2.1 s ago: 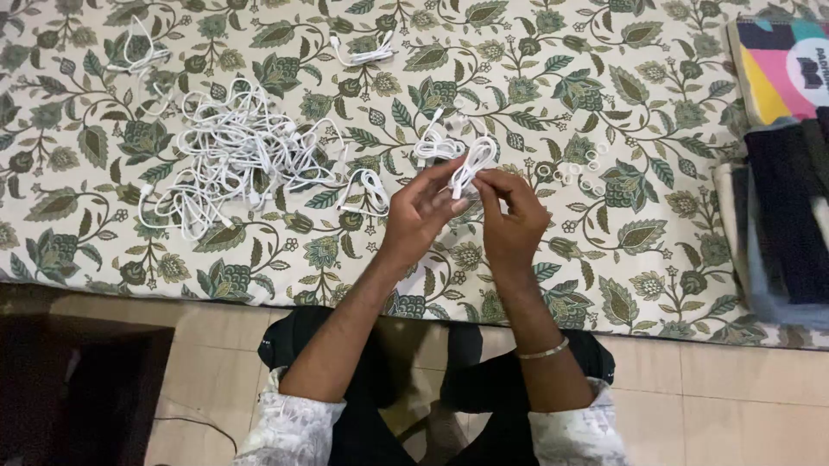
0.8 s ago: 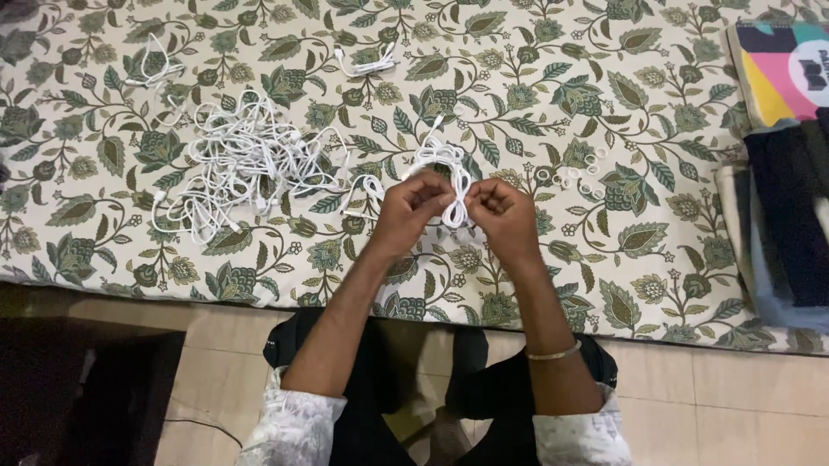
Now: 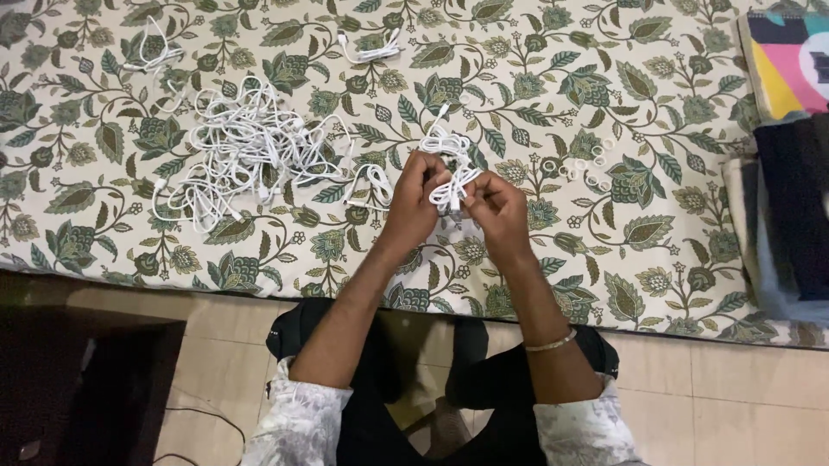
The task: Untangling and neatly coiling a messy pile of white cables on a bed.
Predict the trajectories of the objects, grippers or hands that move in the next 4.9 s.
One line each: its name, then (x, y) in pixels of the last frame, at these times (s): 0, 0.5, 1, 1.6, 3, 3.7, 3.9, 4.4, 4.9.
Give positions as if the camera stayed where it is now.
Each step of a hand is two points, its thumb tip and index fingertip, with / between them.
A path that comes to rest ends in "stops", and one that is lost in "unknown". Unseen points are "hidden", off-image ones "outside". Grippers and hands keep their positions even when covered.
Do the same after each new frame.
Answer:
white cable: (453, 189) (449, 183) (453, 184) (458, 177) (455, 167) (458, 174) (456, 179) (449, 176) (465, 163)
left hand: (445, 172)/(440, 173) (439, 173)/(439, 173) (434, 176)/(436, 164) (465, 200)/(447, 182) (463, 195)/(438, 167) (453, 179)/(436, 168) (453, 181)/(445, 167) (450, 180)/(433, 171) (454, 187)/(440, 178)
right hand: (468, 199)/(470, 201) (464, 198)/(463, 194) (470, 182)/(469, 178) (475, 177)/(472, 172) (459, 184)/(461, 174) (462, 184)/(465, 177) (466, 176)/(462, 170) (460, 179)/(460, 169) (469, 177)/(498, 166)

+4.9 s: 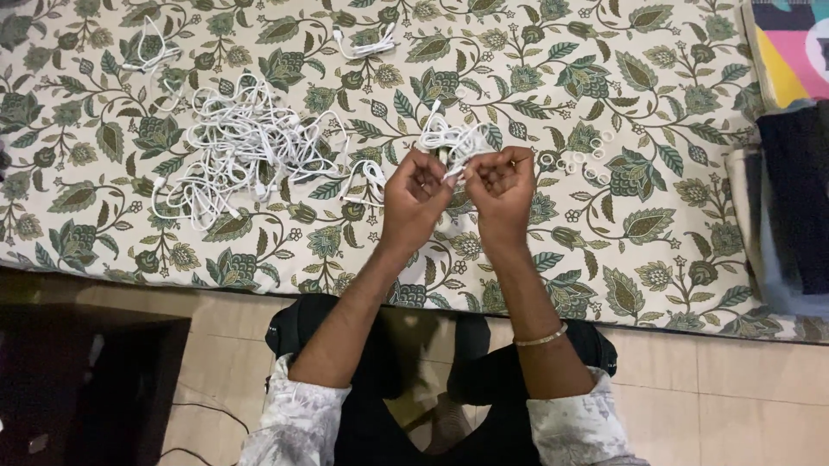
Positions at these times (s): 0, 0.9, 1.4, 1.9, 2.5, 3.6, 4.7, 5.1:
white cable: (464, 158) (470, 174) (463, 181) (444, 181) (429, 179) (307, 164) hidden hidden
white cable: (365, 183) (365, 183) (365, 183) (365, 183) (365, 183) (365, 183) (410, 170) (446, 172)
left hand: (452, 183)/(438, 174) (425, 174)/(426, 165) (425, 168)/(424, 161) (428, 171)/(426, 155) (444, 176)/(439, 144) (280, 130)/(271, 85) (408, 186)/(403, 187) (447, 199)/(449, 175)
right hand: (468, 172)/(497, 160) (464, 181)/(479, 166) (520, 157)/(521, 149) (440, 210)/(464, 150) (418, 203)/(436, 143) (449, 177)/(453, 163) (453, 184)/(448, 177) (461, 172)/(453, 162)

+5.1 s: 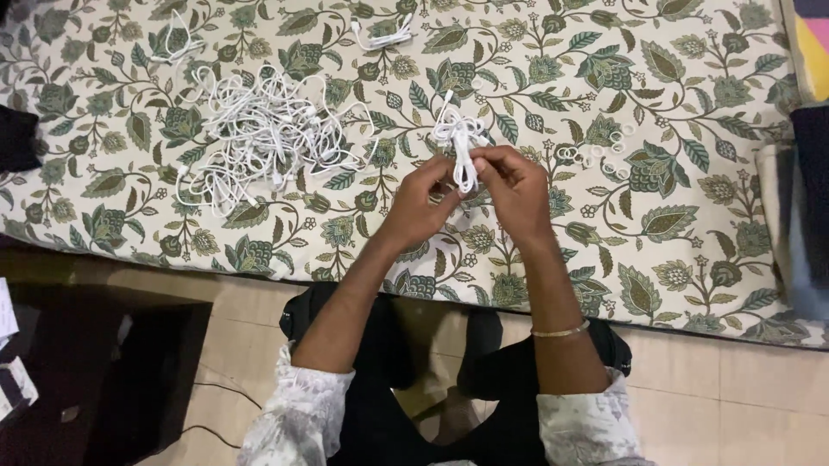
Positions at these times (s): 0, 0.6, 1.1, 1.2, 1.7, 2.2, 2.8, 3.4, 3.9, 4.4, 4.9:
white cable: (464, 164) (453, 153) (455, 157) (462, 154) (487, 164) (451, 154) (462, 174) (462, 180) (464, 202) (459, 204) (240, 115)
left hand: (464, 192)/(467, 168) (463, 178)/(453, 175) (455, 178)/(448, 171) (456, 182)/(452, 168) (482, 203)/(475, 194) (447, 165)/(445, 164) (459, 181)/(460, 162) (450, 169)/(454, 182) (465, 192)/(454, 196) (464, 191)/(454, 191) (216, 130)/(227, 112)
right hand: (480, 165)/(471, 155) (471, 166)/(474, 154) (465, 167)/(463, 156) (469, 166)/(470, 153) (509, 150)/(513, 146) (569, 140)/(568, 136) (474, 168)/(471, 161) (473, 166)/(476, 164) (484, 161)/(491, 157) (467, 172)/(468, 152) (510, 150)/(506, 140)

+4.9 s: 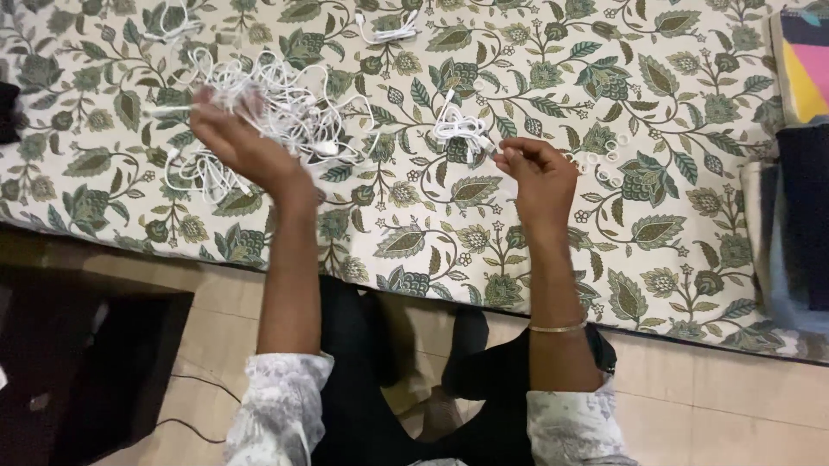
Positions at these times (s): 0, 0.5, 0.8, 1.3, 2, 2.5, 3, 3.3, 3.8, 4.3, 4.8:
white cable: (457, 128) (457, 128) (464, 127) (448, 128) (464, 157) (442, 156) (421, 155) (411, 156) (375, 137) (348, 130) (458, 159)
left hand: (214, 115)/(226, 98) (433, 153)/(449, 151) (443, 161)/(465, 123) (444, 143)/(446, 138) (476, 183)/(477, 164) (447, 152)/(435, 182) (412, 126)/(428, 151) (395, 134)/(417, 140) (376, 133)/(380, 131) (345, 120)/(355, 126) (453, 169)/(460, 151)
right hand: (511, 151)/(508, 141) (466, 180)/(462, 169) (470, 193)/(472, 171) (549, 155)/(555, 150) (476, 168)/(473, 155) (450, 177)/(449, 172) (423, 190)/(431, 186) (421, 196)/(421, 188) (428, 201)/(431, 194) (444, 175)/(442, 174) (486, 154)/(488, 150)

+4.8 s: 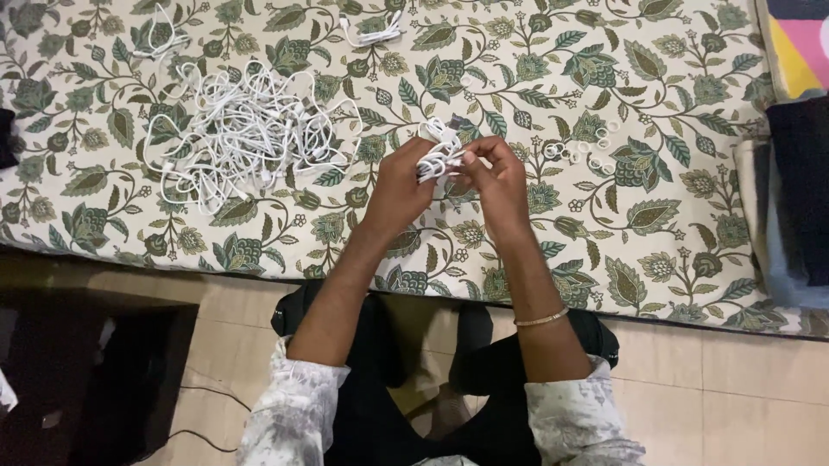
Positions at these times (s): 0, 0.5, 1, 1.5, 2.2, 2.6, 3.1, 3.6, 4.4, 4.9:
white cable: (438, 160) (419, 154) (276, 105) hidden hidden hidden hidden hidden hidden hidden
white cable: (438, 133) (438, 133) (438, 133) (438, 133) (438, 158) (440, 159) (434, 161) (437, 161) (430, 159) (404, 180)
left hand: (435, 172)/(439, 153) (436, 156)/(435, 140) (324, 102)/(268, 83) (363, 137)/(355, 102) (453, 161)/(437, 153) (435, 152)/(440, 151) (437, 155)/(439, 162) (436, 154)/(441, 161) (427, 151)/(429, 151) (415, 152)/(410, 155)
right hand: (467, 153)/(468, 149) (467, 158)/(464, 156) (458, 176)/(462, 174) (576, 146)/(582, 142) (456, 175)/(450, 163) (456, 170)/(454, 161) (447, 172)/(452, 158) (446, 169)/(453, 163) (455, 161)/(459, 155) (423, 189)/(413, 175)

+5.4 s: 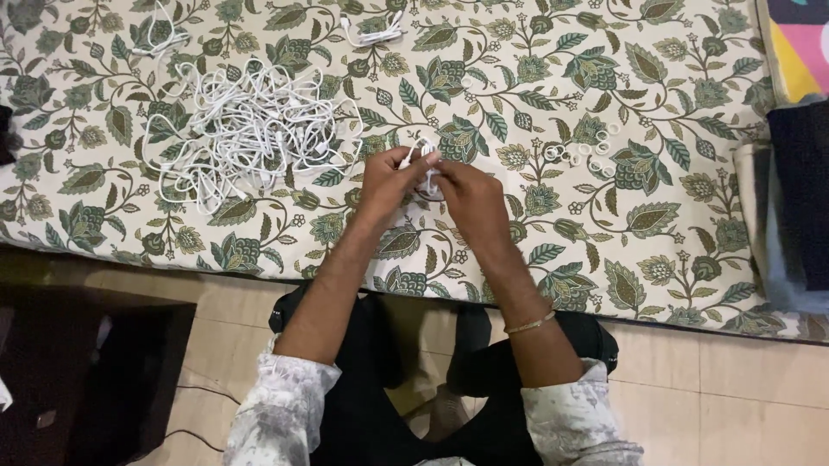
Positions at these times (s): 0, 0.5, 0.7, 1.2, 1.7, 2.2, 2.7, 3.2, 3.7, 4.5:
white cable: (426, 168) (424, 185) (418, 169) (393, 161) (422, 149) (415, 149) (405, 144) (418, 139) (417, 134) (350, 125)
left hand: (434, 158)/(429, 169) (434, 160)/(431, 174) (418, 148)/(424, 154) (386, 139)/(394, 147) (415, 141)/(432, 133) (417, 141)/(404, 135) (407, 138)/(393, 135) (424, 146)/(413, 130) (426, 145)/(411, 133) (358, 120)/(347, 119)
right hand: (436, 178)/(436, 162) (434, 179)/(437, 175) (427, 179)/(430, 182) (405, 201)/(401, 191) (428, 181)/(431, 183) (422, 177)/(433, 175) (408, 203)/(426, 183) (447, 160)/(447, 152) (439, 171)/(432, 170) (534, 153)/(544, 144)

